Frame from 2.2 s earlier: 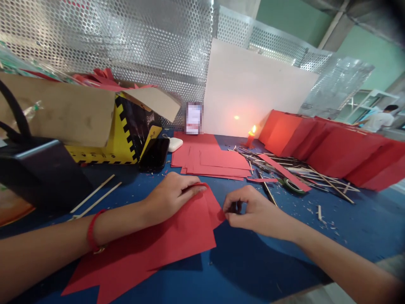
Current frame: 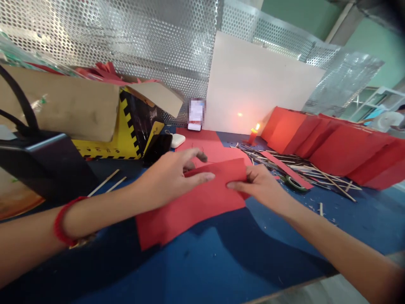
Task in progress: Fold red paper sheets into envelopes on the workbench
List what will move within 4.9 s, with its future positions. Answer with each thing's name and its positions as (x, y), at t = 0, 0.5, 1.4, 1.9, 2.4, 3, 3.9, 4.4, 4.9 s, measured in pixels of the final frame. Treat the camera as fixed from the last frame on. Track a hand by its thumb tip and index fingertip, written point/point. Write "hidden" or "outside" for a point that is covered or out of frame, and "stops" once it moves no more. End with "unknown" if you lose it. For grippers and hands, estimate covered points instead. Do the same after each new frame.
stack of red paper sheets: (196, 201) (214, 179) (217, 180) (215, 184) (203, 181) (160, 163) (148, 148) (199, 178) (217, 201)
red paper sheet: (227, 156) (227, 156) (227, 156) (227, 156) (227, 156) (222, 156) (210, 192) (226, 213) hidden
left hand: (212, 174)/(204, 162) (203, 165)/(200, 145) (201, 178)/(205, 169) (198, 182)/(199, 171) unknown
right hand: (226, 187)/(224, 183) (239, 178)/(239, 168) (237, 182)/(234, 176) (234, 186)/(230, 175) (238, 186)/(226, 172) (240, 160)/(233, 164) (220, 204)/(214, 196) (230, 181)/(225, 160) (240, 199)/(237, 192)

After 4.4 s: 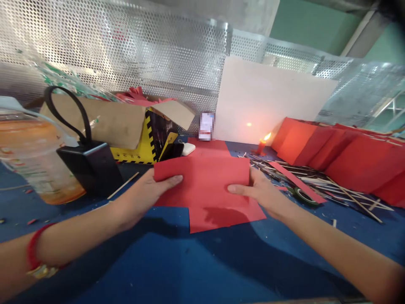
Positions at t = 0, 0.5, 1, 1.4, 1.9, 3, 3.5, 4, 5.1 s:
stack of red paper sheets: (202, 182) (220, 206) (221, 208) (223, 203) (218, 191) (219, 194) (214, 175) (184, 149) (207, 186)
left hand: (186, 177)/(186, 170) (200, 194)/(199, 183) (201, 203)/(200, 195) (201, 202)/(203, 193) (205, 184)/(202, 169) (208, 197)/(206, 179) (199, 173)/(194, 164) (168, 155)/(170, 156) (202, 186)/(201, 168)
right hand: (229, 186)/(227, 168) (241, 205)/(240, 199) (244, 207)/(243, 201) (243, 209)/(246, 191) (236, 192)/(239, 172) (237, 200)/(236, 182) (237, 187)/(237, 176) (239, 187)/(239, 174) (244, 181)/(245, 165)

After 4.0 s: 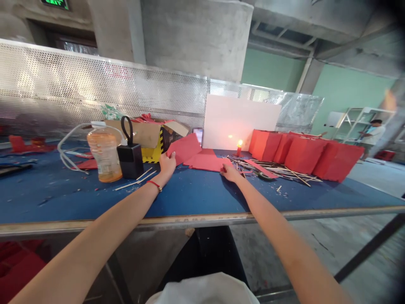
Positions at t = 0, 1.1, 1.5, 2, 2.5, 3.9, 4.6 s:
stack of red paper sheets: (184, 149) (199, 167) (206, 168) (205, 168) (205, 168) (181, 141) (181, 141)
left hand: (175, 152)/(176, 153) (196, 164)/(195, 159) (194, 158)/(198, 159) (196, 165)/(196, 160) (196, 166)/(197, 161) (171, 147)/(172, 148) (171, 147)/(172, 147)
right hand: (221, 172)/(221, 165) (220, 162)/(221, 155) (218, 163)/(225, 162) (216, 166)/(218, 162) (216, 165)/(216, 161) (221, 172)/(223, 168) (221, 170)/(221, 172)

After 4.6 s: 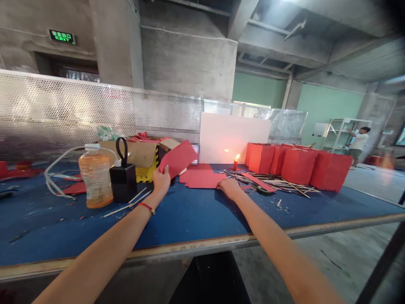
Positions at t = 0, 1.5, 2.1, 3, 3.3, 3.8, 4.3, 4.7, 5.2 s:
stack of red paper sheets: (178, 159) (197, 185) (202, 183) (202, 182) (203, 182) (203, 181) (202, 181) (201, 180) (197, 161)
left hand: (167, 165)/(168, 165) (193, 187)/(195, 178) (185, 174)/(191, 177) (192, 186)/(193, 177) (191, 185)/(193, 177) (191, 185)/(193, 178) (190, 185)/(192, 177) (190, 186)/(192, 178) (191, 170)/(189, 166)
right hand: (219, 186)/(219, 188) (223, 172)/(222, 175) (218, 168)/(214, 163) (215, 179)/(214, 174) (215, 178)/(215, 175) (216, 181)/(215, 176) (217, 179)/(215, 175) (217, 180)/(217, 177) (209, 174)/(210, 172)

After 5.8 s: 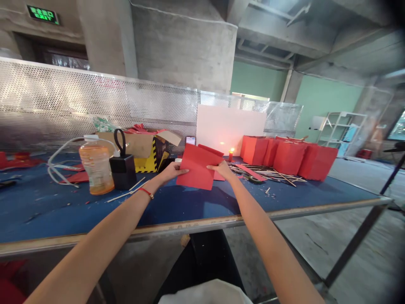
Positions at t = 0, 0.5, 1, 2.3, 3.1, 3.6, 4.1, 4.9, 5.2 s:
stack of red paper sheets: (199, 166) (197, 163) (196, 163) (201, 158) (197, 168) (197, 170) (191, 170) (196, 192) (194, 194)
left hand: (190, 170)/(191, 167) (193, 173)/(190, 169) (193, 176)/(190, 170) (185, 160)/(178, 152) (187, 171)/(188, 166) (189, 174)/(189, 168) (185, 174)/(188, 167) (183, 190)/(194, 192) (178, 197)/(193, 191)
right hand: (208, 167)/(208, 164) (204, 166)/(203, 165) (203, 169)/(202, 166) (215, 159)/(219, 155) (210, 168)/(211, 165) (209, 174)/(210, 168) (214, 169)/(214, 168) (215, 192)/(204, 191) (207, 200)/(202, 198)

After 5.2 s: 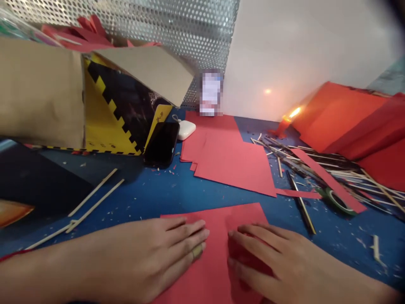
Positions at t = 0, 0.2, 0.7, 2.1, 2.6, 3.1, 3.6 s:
stack of red paper sheets: (215, 258) (204, 272) (216, 275) (219, 291) stops
slim dark craft knife: (301, 203) (301, 203) (301, 203) hidden hidden (311, 211) (311, 214)
left hand: (174, 272)/(214, 266) (139, 290)/(190, 257) (197, 287)/(228, 248) (197, 280)/(227, 263) (197, 279)/(227, 264) outside/(228, 257) (186, 295)/(219, 250)
right hand: (247, 287)/(232, 265) (250, 290)/(233, 268) (257, 283)/(230, 270) unknown

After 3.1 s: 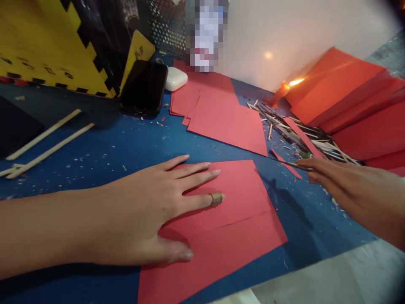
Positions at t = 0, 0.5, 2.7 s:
left hand: (192, 243)/(225, 199) (182, 233)/(216, 194) (190, 247)/(230, 218)
right hand: (312, 176)/(297, 162) (261, 213)/(240, 199) (343, 171)/(342, 160)

